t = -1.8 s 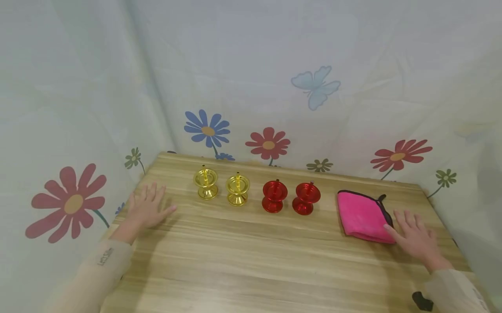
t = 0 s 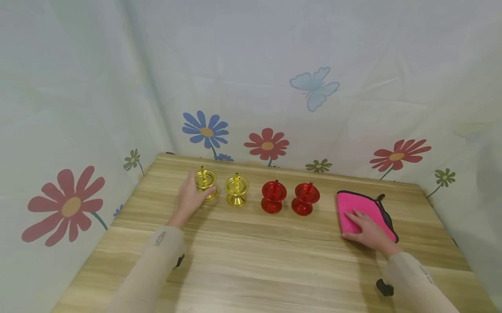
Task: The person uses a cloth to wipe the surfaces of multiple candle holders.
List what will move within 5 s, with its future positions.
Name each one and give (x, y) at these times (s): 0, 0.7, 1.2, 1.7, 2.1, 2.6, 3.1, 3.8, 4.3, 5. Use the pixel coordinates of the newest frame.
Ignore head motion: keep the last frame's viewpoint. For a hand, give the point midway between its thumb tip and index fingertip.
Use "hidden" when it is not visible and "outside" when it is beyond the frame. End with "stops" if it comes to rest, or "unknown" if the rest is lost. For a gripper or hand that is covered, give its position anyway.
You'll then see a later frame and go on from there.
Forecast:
gold candle holder: (206, 183) (206, 183) (206, 185) (206, 188) (206, 192) (217, 199) (235, 208) (258, 219) (267, 226) (266, 220)
pink cloth with black trim: (366, 217) (365, 216) (366, 216) (364, 215) (375, 226) (371, 231) (349, 228) (318, 222) (302, 220) (291, 214)
left hand: (200, 178) (200, 178) (203, 180) (205, 182) (207, 187) (219, 194) (236, 201) (259, 214) (270, 223) (271, 218)
right hand: (336, 222) (341, 219) (344, 216) (352, 215) (365, 210) (362, 209) (345, 204) (314, 202) (294, 201) (285, 211)

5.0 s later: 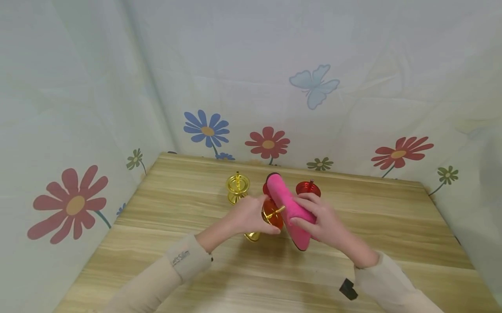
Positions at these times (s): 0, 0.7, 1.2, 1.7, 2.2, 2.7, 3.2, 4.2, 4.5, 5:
pink cloth with black trim: (291, 212) (309, 235) (291, 223) (289, 222) (295, 220) (295, 226) (293, 233) (293, 226) stops
right hand: (285, 209) (292, 201) (284, 214) (276, 219) (277, 215) (281, 216) (280, 222) (279, 216) (281, 213) (275, 216)

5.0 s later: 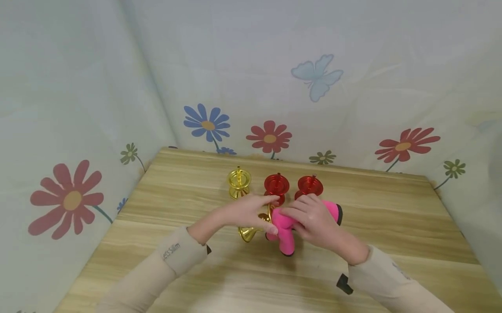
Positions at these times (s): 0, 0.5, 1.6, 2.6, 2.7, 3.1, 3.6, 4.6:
gold candle holder: (263, 218) (264, 218) (269, 213) (266, 210) (266, 210) (267, 216) (268, 225) (266, 228)
pink cloth with black trim: (294, 223) (293, 226) (294, 230) (284, 234) (285, 235) (287, 241) (292, 248) (295, 251)
left hand: (274, 212) (272, 213) (273, 203) (271, 202) (271, 203) (273, 210) (274, 216) (270, 216)
right hand: (279, 214) (280, 214) (289, 209) (278, 211) (278, 212) (276, 219) (279, 225) (278, 226)

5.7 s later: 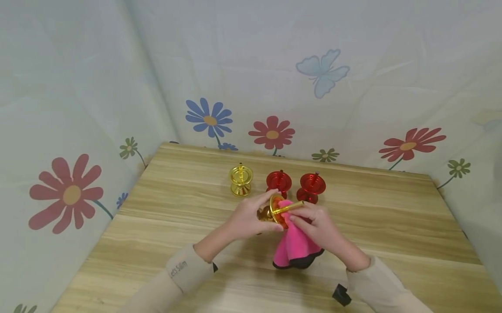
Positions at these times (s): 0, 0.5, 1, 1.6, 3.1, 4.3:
gold candle holder: (270, 213) (271, 223) (273, 219) (273, 218) (276, 222) (279, 218)
pink cloth with black trim: (296, 238) (301, 234) (299, 233) (299, 231) (302, 233) (303, 230)

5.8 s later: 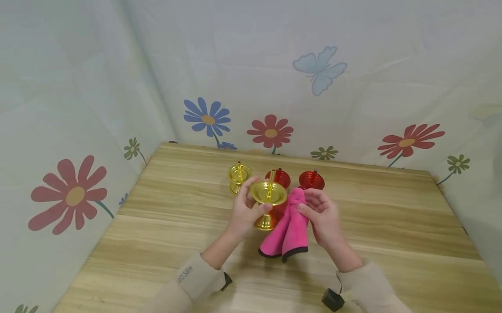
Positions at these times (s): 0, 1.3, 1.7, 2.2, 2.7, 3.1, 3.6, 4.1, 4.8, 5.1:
gold candle holder: (267, 202) (269, 198) (271, 202) (273, 205) (277, 205) (278, 213) (282, 212) (279, 210) (285, 213) (283, 209)
pink cloth with black trim: (289, 228) (278, 231) (281, 234) (285, 236) (290, 235) (293, 240) (298, 240) (297, 237) (305, 238) (303, 235)
left hand: (260, 189) (260, 187) (263, 189) (264, 187) (266, 190) (270, 195) stops
right hand: (294, 197) (275, 203) (277, 205) (280, 205) (285, 209) (286, 212) (292, 211) (289, 211) (295, 206) (294, 207)

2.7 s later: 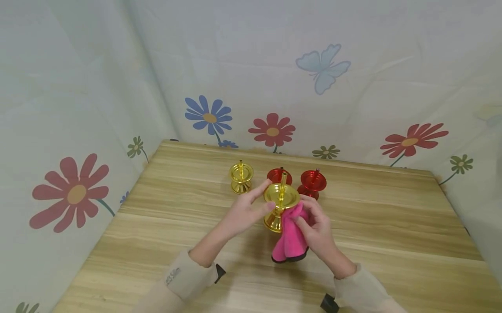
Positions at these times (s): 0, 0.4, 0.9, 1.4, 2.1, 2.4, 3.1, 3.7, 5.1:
gold candle holder: (279, 204) (280, 213) (284, 212) (281, 210) (287, 213) (285, 209) (287, 220) (285, 210) (283, 214)
pink cloth with black trim: (292, 235) (295, 240) (300, 240) (299, 237) (308, 238) (305, 235) (311, 244) (303, 236) (306, 239)
left hand: (268, 190) (272, 194) (270, 194) (274, 197) (273, 195) (274, 195) (276, 199) (275, 196) (280, 201)
right hand: (287, 208) (288, 211) (294, 210) (291, 211) (297, 206) (296, 206) (298, 211) (296, 207) (296, 206)

